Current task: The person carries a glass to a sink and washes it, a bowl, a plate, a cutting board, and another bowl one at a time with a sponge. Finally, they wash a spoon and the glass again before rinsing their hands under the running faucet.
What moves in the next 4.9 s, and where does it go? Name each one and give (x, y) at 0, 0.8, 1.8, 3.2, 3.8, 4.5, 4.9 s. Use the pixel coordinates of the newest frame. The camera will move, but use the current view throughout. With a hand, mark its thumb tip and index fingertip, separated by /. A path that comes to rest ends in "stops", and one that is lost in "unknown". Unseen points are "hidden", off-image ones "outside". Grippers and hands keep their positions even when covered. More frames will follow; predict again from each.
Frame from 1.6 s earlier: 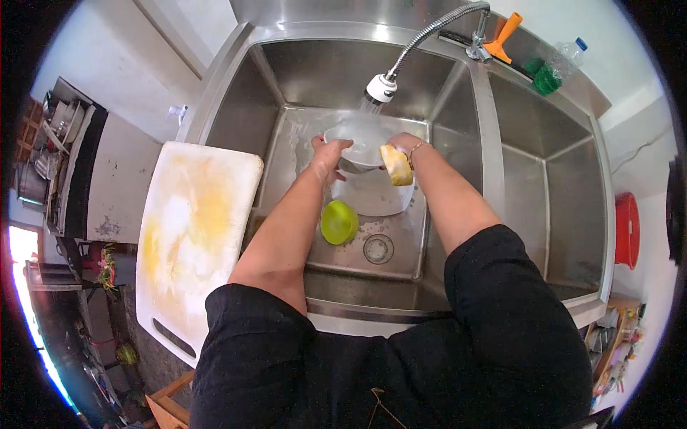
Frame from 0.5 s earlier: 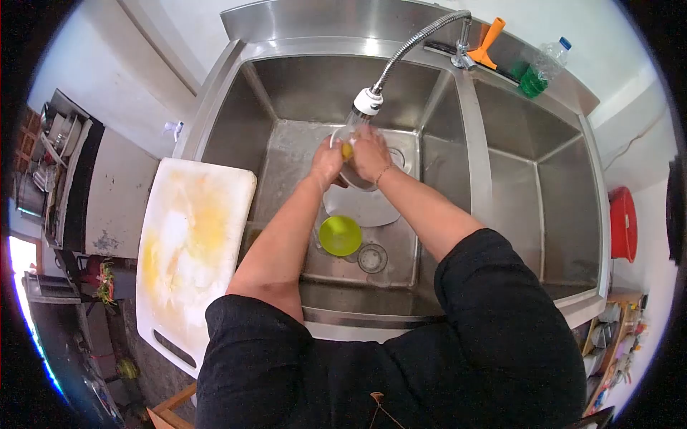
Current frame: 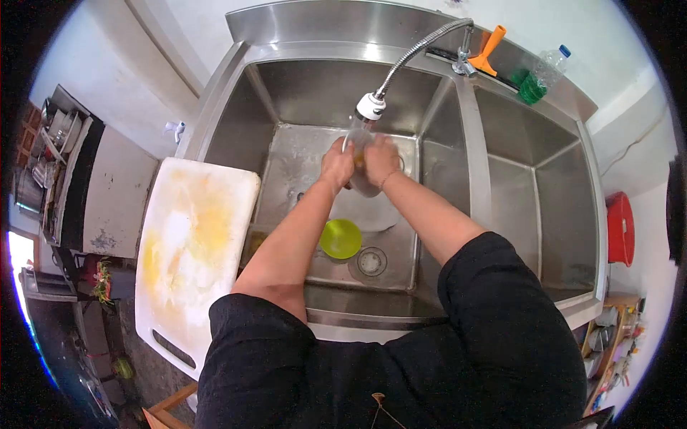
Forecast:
white bowl: (361, 163) (361, 170) (342, 155) (351, 176) (341, 175) (362, 154) (306, 155)
yellow sponge: (360, 159) hidden (338, 186) (382, 137) (370, 147) (368, 177) (360, 171)
left hand: (347, 143)/(344, 141) (350, 146)/(348, 145) (323, 145)/(323, 149) (330, 142)/(346, 157) (336, 143)/(336, 147) (351, 138)/(347, 143) (338, 159)/(333, 155)
right hand: (361, 157)/(368, 152) (360, 177)/(366, 166) (323, 180)/(322, 174) (363, 140)/(367, 146) (363, 144)/(372, 149) (361, 154)/(348, 167) (348, 157)/(344, 164)

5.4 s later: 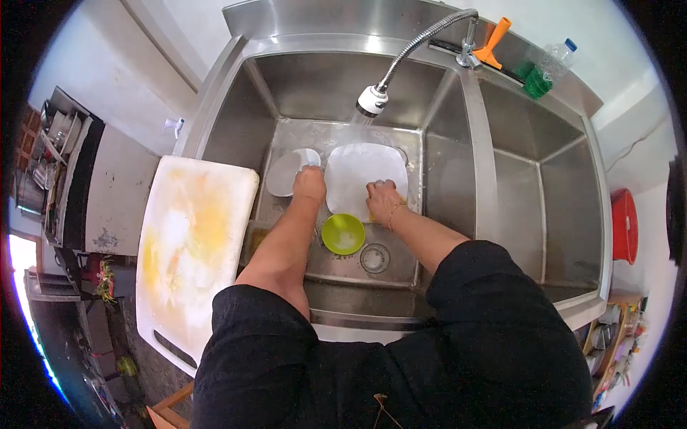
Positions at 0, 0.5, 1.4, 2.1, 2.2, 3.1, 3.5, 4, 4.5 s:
white bowl: (292, 173) (294, 179) (313, 195) stops
yellow sponge: (386, 206) (389, 170) (343, 165) (357, 143) (359, 140) (360, 142) (377, 184) (362, 200) (456, 143)
white square plate: (365, 178) (361, 150) (365, 153) (383, 189) (380, 190) (367, 176) (339, 160) (361, 178) (413, 210)
left hand: (316, 178)/(315, 175) (320, 194)/(318, 189) (332, 135)/(334, 138) (357, 163)/(360, 160) (353, 159)/(357, 157) (332, 136)/(332, 151) (304, 145)/(305, 151) (331, 153)/(334, 165) (369, 171)/(375, 149)
right hand: (377, 207)/(378, 202) (381, 169)/(382, 165) (341, 149)/(345, 146) (375, 137)/(380, 134) (357, 138)/(363, 131) (354, 149)/(368, 131) (371, 184)/(373, 173) (378, 218)/(376, 199) (439, 172)/(430, 150)

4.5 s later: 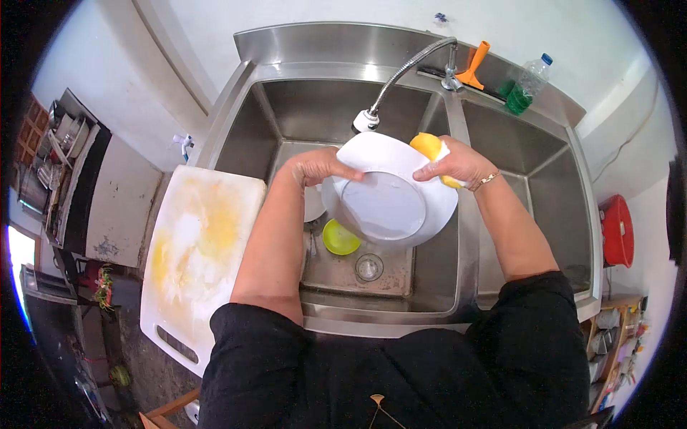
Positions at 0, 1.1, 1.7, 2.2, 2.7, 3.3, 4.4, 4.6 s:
yellow sponge: (434, 154) (353, 228) (354, 246) (398, 184) (422, 207) hidden (344, 199) (337, 197)
white square plate: (388, 193) (368, 203) (360, 190) (374, 205) (357, 197) (335, 172) (299, 170) (300, 164)
left hand: (361, 181)/(367, 164) (357, 186)/(355, 185) (328, 178)/(332, 178) (345, 203)/(350, 190) (333, 223)/(335, 211) (300, 194)/(298, 168) (306, 188)/(298, 174) (306, 187)/(296, 174)
right hand: (419, 179)/(412, 162) (348, 239)/(370, 205) (349, 261)/(360, 241) (381, 170)/(396, 158) (402, 203)/(394, 185) (341, 194)/(340, 191) (308, 210)/(300, 205) (309, 204)/(308, 200)

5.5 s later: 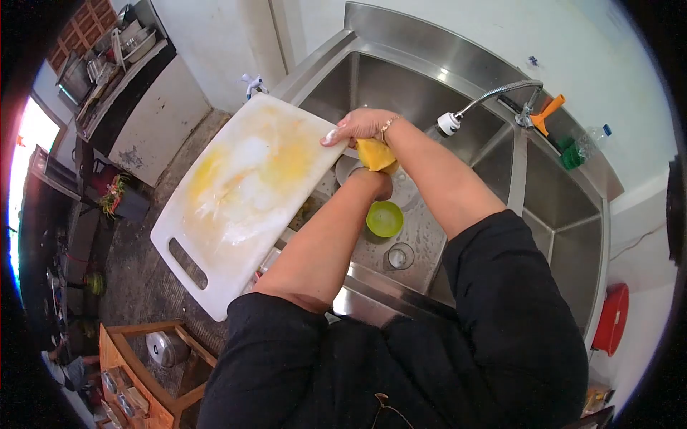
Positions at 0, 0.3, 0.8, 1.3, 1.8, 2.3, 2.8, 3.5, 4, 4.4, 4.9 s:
yellow sponge: (375, 153) (397, 147) (485, 231) (484, 250) (452, 221) (425, 192) (418, 134) (435, 160) (437, 162) (417, 153) (422, 158)
white square plate: (370, 149) (369, 152) (356, 143) (343, 134) stops
stained white cutting board: (245, 195) (277, 168) (346, 166) (368, 179) (401, 163) (408, 154) (417, 153) (398, 160) (398, 161) (395, 163) (392, 163)
left hand: (379, 197)/(378, 194) (390, 197)/(388, 190) (382, 220)/(376, 192) (241, 182)/(306, 145) (358, 143)/(367, 139) (385, 132)/(392, 131) (395, 139)/(399, 136) (372, 139)/(358, 142) (365, 151)/(356, 138) (361, 149)/(354, 139) (356, 146)/(351, 138)
right hand: (324, 142)/(338, 145) (370, 100)/(365, 104) (465, 172)/(458, 179) (460, 214)/(465, 223) (451, 178)/(448, 189) (440, 157)/(438, 165) (408, 133)/(427, 131) (421, 161)/(430, 156) (425, 158)/(430, 156) (417, 148)/(419, 145) (424, 156)/(429, 154)

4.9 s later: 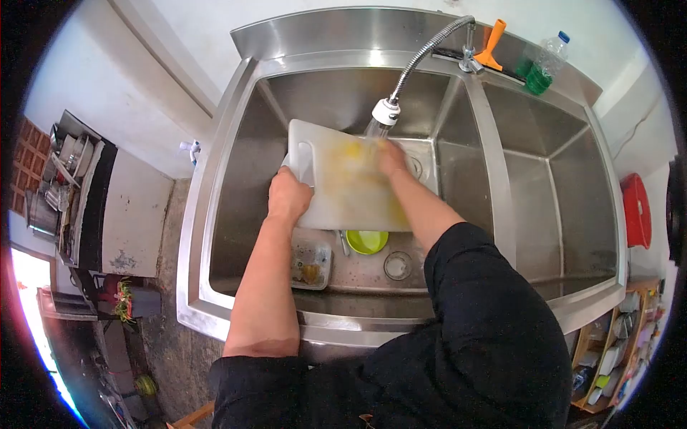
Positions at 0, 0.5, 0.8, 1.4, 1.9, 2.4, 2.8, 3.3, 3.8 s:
yellow sponge: (377, 155) (384, 161) (336, 171) (341, 207) (332, 175) (332, 146) (347, 135) (361, 125) (400, 137)
stained white cutting board: (347, 178) (347, 176) (350, 172) (353, 175) (354, 176) (360, 172) (354, 173) (358, 176) (365, 179)
left hand: (298, 186)/(290, 178) (304, 182)/(293, 174) (314, 177)/(300, 170) (315, 180)/(300, 170) stops
right hand: (380, 150)/(384, 145) (377, 166)/(385, 157) (348, 172)/(351, 164) (353, 208)/(353, 198) (344, 179)/(338, 164) (336, 153)/(333, 143) (377, 148)/(379, 149) (362, 130)/(363, 125) (398, 140)/(400, 136)

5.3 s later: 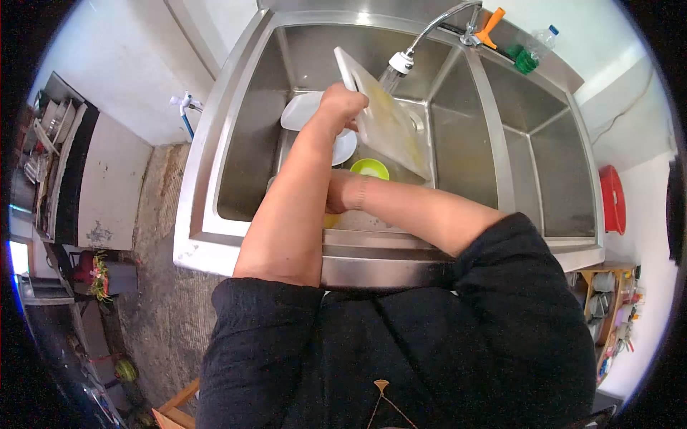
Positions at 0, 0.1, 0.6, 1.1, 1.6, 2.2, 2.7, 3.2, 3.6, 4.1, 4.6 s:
yellow sponge: (332, 219) (330, 215) (319, 192) stops
stained white cutting board: (381, 118) (382, 118) (383, 118) (347, 97) (324, 116) (382, 123) (431, 119) (422, 119) (384, 97) (322, 75) (355, 93)
left hand: (369, 100)/(360, 96) (372, 105)/(362, 104) (358, 105)/(354, 100) (284, 96)/(280, 86) (260, 104)/(253, 99) (301, 126)/(283, 130) (363, 104)/(335, 107) (366, 69)/(346, 75) (334, 48)/(307, 54) (293, 3)/(266, 23) (328, 49)/(284, 74)
right hand: (313, 206)/(308, 198) (304, 208)/(300, 200) (440, 89)/(439, 102) (409, 84)/(418, 96) (385, 105)/(388, 121) (451, 106)/(449, 110) (501, 109)/(501, 109) (474, 153)/(476, 142) (447, 112)/(438, 120) (395, 92)/(378, 106) (418, 88)/(401, 93)

